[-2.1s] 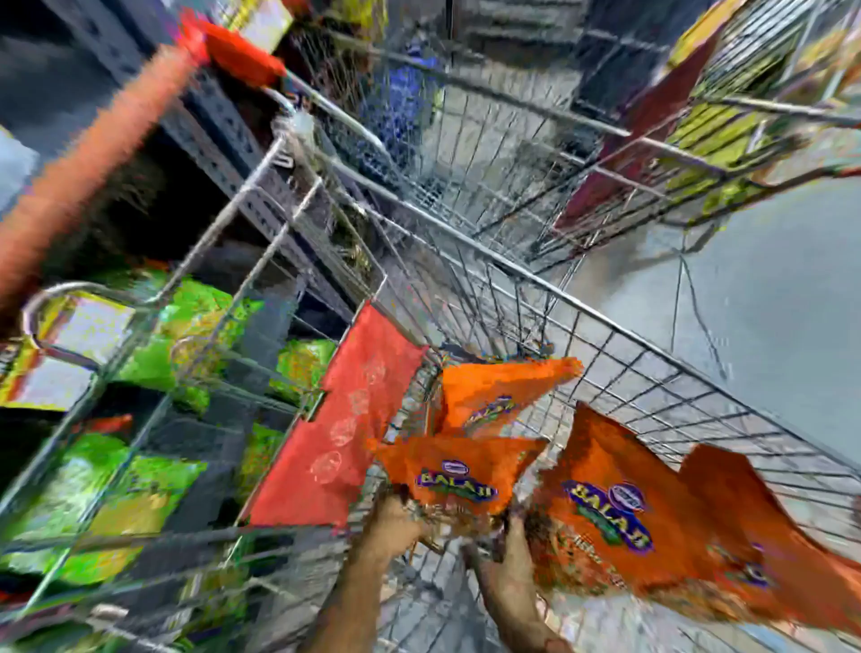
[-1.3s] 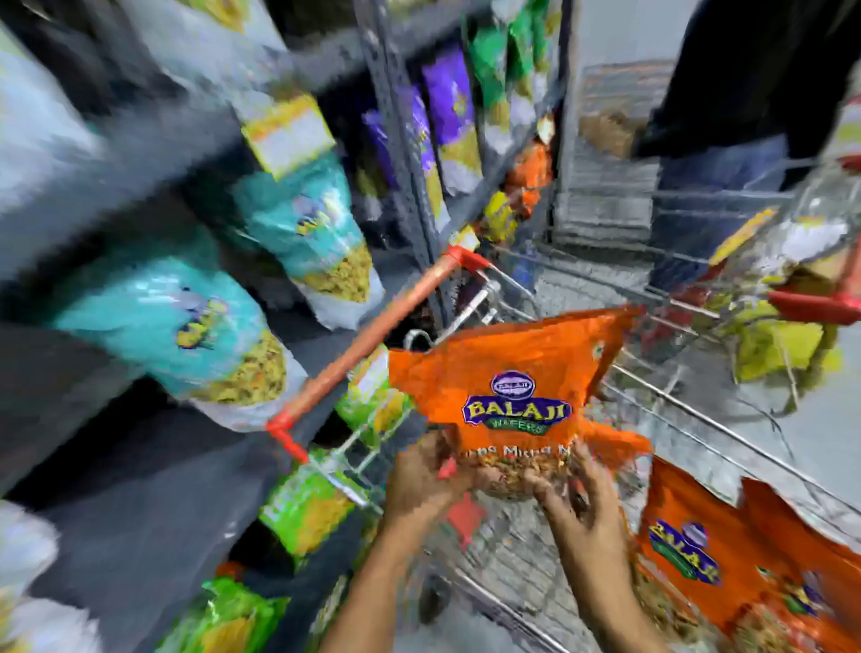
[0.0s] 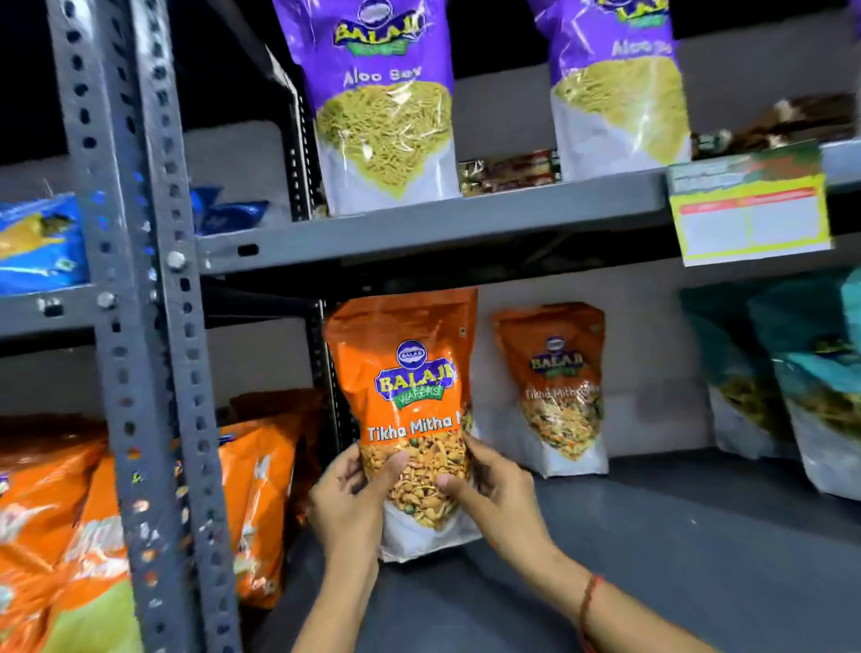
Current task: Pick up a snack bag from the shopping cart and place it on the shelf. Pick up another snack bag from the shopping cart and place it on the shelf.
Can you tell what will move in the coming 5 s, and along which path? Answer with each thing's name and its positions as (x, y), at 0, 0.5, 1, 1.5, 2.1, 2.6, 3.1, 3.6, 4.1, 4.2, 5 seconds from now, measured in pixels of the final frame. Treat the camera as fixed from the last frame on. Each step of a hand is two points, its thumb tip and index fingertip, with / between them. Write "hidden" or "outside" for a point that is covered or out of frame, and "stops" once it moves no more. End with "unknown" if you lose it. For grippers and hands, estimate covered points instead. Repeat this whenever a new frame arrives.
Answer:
orange Balaji Tikha Mitha Mix bag: (413, 424) (404, 429) (407, 426) (412, 435) (409, 433) (432, 439) stops
left hand: (404, 459)/(381, 439) (401, 453)/(377, 441) (402, 453)/(379, 442) (398, 466)/(384, 452) (415, 474)/(371, 439) outside unknown
right hand: (434, 472)/(447, 430) (421, 465)/(430, 435) (424, 467)/(442, 428) (426, 482)/(449, 439) (445, 481)/(473, 423) outside unknown

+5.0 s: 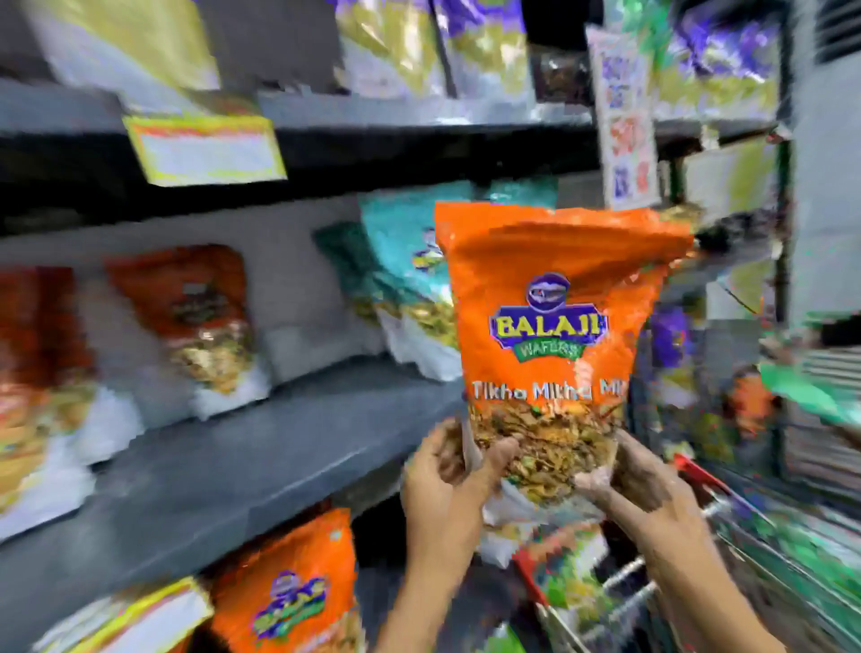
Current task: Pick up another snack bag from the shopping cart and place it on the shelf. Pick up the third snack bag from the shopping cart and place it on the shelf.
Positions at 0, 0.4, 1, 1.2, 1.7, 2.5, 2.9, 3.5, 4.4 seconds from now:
orange Balaji Tikha Mitha Mix bag: (549, 364) (250, 321) (231, 337) (238, 341) (234, 342) hidden hidden hidden (265, 342)
orange Balaji Tikha Mitha Mix bag: outside outside outside outside outside outside outside outside (675, 458)
left hand: (504, 453)/(486, 432) (212, 391)/(212, 382) (216, 372)/(215, 375) (219, 380)/(216, 377) (222, 381)/(210, 384) (765, 522)/(727, 473) outside outside (626, 549)/(604, 496)
right hand: (562, 492)/(566, 441) (287, 410)/(292, 382) (257, 384)/(264, 365) (258, 386)/(265, 366) (258, 387)/(278, 352) (847, 447)/outside outside outside (673, 593)/(673, 532)

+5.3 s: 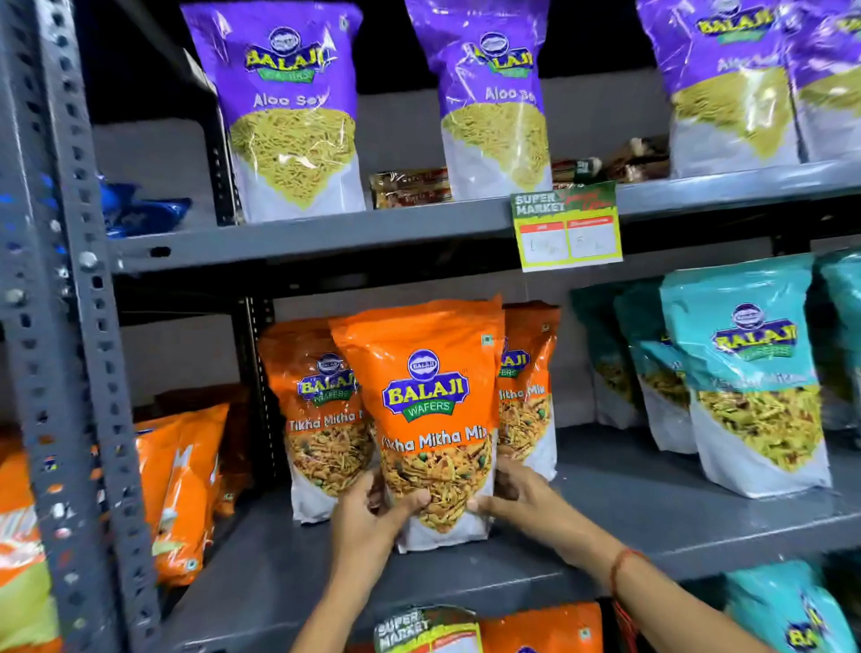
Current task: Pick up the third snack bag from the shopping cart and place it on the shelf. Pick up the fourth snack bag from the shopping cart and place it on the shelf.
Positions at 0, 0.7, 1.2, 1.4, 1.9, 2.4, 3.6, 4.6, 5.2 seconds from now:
orange Balaji Tikha Mitha Mix bag: hidden hidden hidden hidden hidden hidden (839, 413) (645, 402) (668, 388)
left hand: (433, 494)/(406, 472) (432, 486)/(377, 447) outside unknown
right hand: (469, 503)/(468, 468) (480, 464)/(501, 414) outside unknown

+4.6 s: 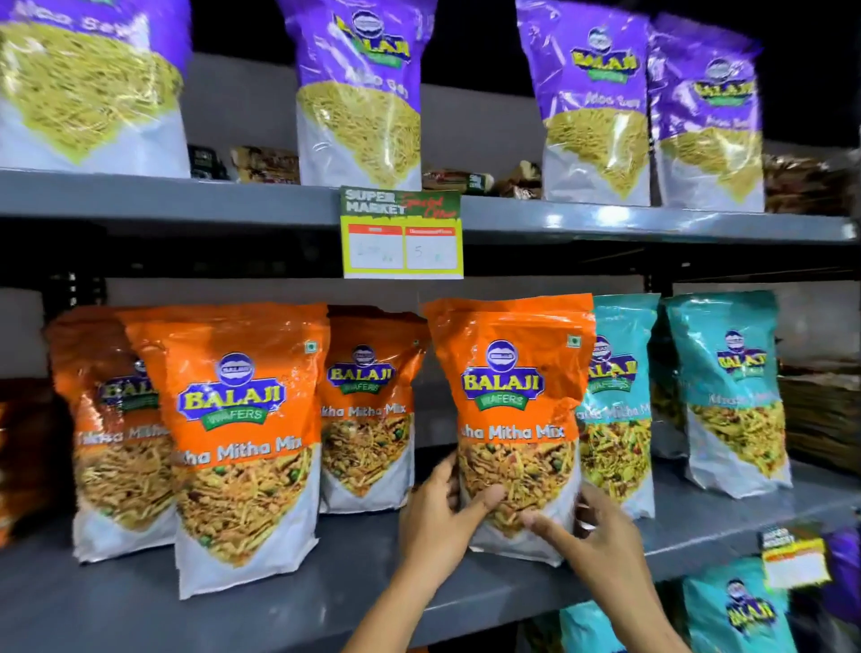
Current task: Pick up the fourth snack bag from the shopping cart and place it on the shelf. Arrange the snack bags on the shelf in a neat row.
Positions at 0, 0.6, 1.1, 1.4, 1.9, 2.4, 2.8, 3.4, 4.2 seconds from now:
orange Balaji Tikha Mitha Mix bag: (110, 438) (110, 438) (126, 424) (159, 422) (200, 417) (231, 416) (218, 409) (231, 423) (231, 423)
orange Balaji Tikha Mitha Mix bag: (239, 444) (239, 444) (239, 444) (239, 444) (239, 444) (239, 444) (239, 444) (244, 432) (113, 457)
orange Balaji Tikha Mitha Mix bag: (514, 424) (529, 415) stops
left hand: (512, 491)/(471, 450) (27, 518)/(19, 472) (88, 492)/(59, 466) (108, 484)/(84, 459) (111, 485)/(88, 455) (124, 484)/(113, 455) (97, 496)/(88, 455) (221, 517)/(169, 466) (59, 561)/(4, 504)
right hand: (520, 519)/(543, 483) (2, 618)/(137, 488) (115, 490)/(176, 458) (100, 499)/(177, 450) (121, 470)/(183, 453) (111, 478)/(199, 451) (16, 519)/(111, 451) (248, 511)/(305, 459) (89, 567)/(141, 504)

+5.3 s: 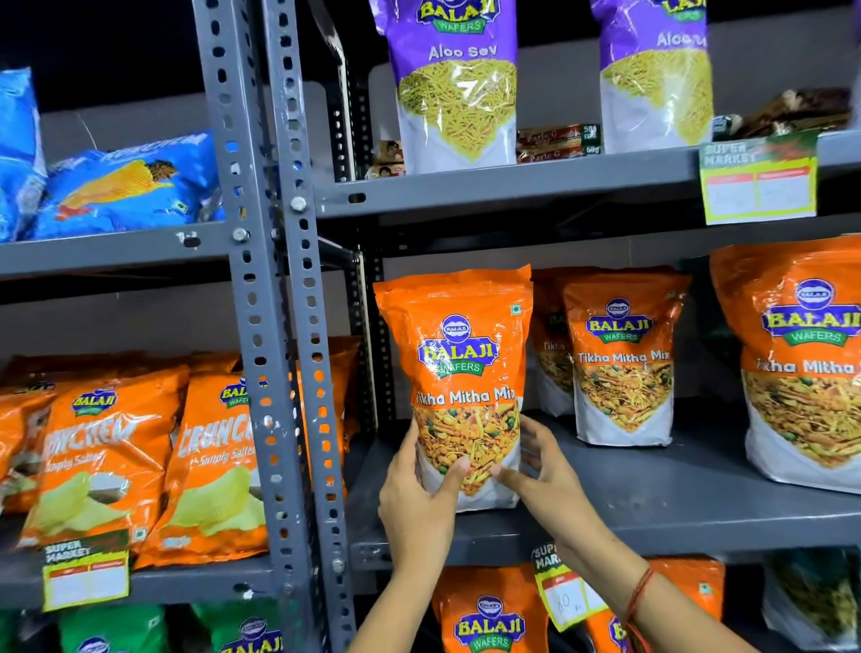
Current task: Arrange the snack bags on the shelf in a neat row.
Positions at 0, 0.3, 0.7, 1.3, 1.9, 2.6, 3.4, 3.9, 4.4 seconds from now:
orange Balaji Tikha Mitha Mix bag: (623, 358) (623, 358) (623, 358) (620, 361) (598, 361) (622, 357) (622, 357) hidden hidden
orange Balaji Tikha Mitha Mix bag: (800, 364) (800, 364) (800, 364) (800, 364) (800, 364) (800, 364) (754, 367) (609, 374) (595, 377)
left hand: (475, 457)/(416, 418) (489, 425)/(430, 386) (631, 400)/(590, 359) (630, 411)/(593, 398) (619, 402)/(575, 395) (749, 393)/(703, 361) (799, 430)/(737, 387) (676, 438)/(611, 400) (655, 444)/(593, 404)
right hand: (492, 467)/(514, 417) (529, 447)/(554, 393) (640, 406)/(672, 363) (640, 424)/(650, 393) (618, 422)/(622, 390) (780, 379)/(820, 337) (829, 469)/outside (693, 476)/(705, 409) (678, 475)/(686, 409)

